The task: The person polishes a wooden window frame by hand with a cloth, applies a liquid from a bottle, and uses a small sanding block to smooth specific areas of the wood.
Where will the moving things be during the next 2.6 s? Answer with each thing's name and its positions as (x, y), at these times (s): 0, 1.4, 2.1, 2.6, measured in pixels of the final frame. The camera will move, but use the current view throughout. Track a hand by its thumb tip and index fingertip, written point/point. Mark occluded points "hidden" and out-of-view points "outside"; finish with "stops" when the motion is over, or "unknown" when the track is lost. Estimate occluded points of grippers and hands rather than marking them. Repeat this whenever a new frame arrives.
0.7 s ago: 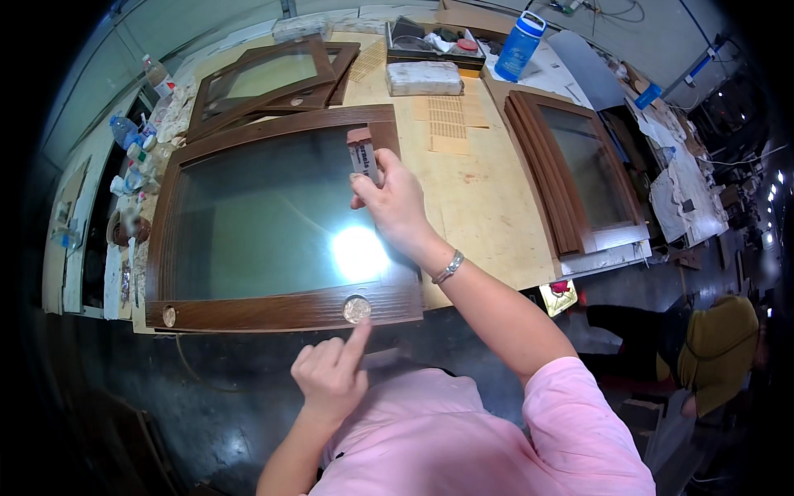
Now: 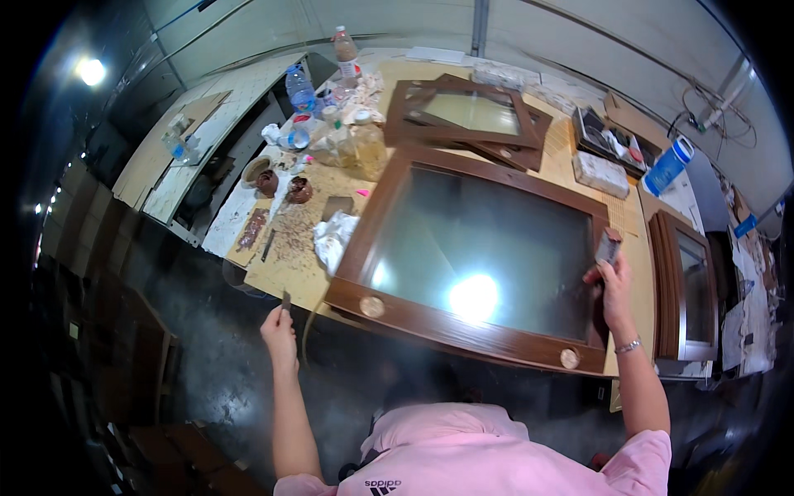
small brown block in a grey sleeve: (608, 247) (251, 275) (270, 324) (324, 328)
white cloth: (334, 239) (340, 243) (376, 237) (566, 249)
thin metal scraper blade: (287, 303) (287, 266) stops
left hand: (285, 309)/(290, 305) (231, 275)/(237, 259) (264, 330)/(261, 304) (328, 331)/(308, 319)
right hand: (600, 260)/(597, 254) (333, 254)/(321, 234) (376, 201)/(371, 177) (575, 241)/(566, 225)

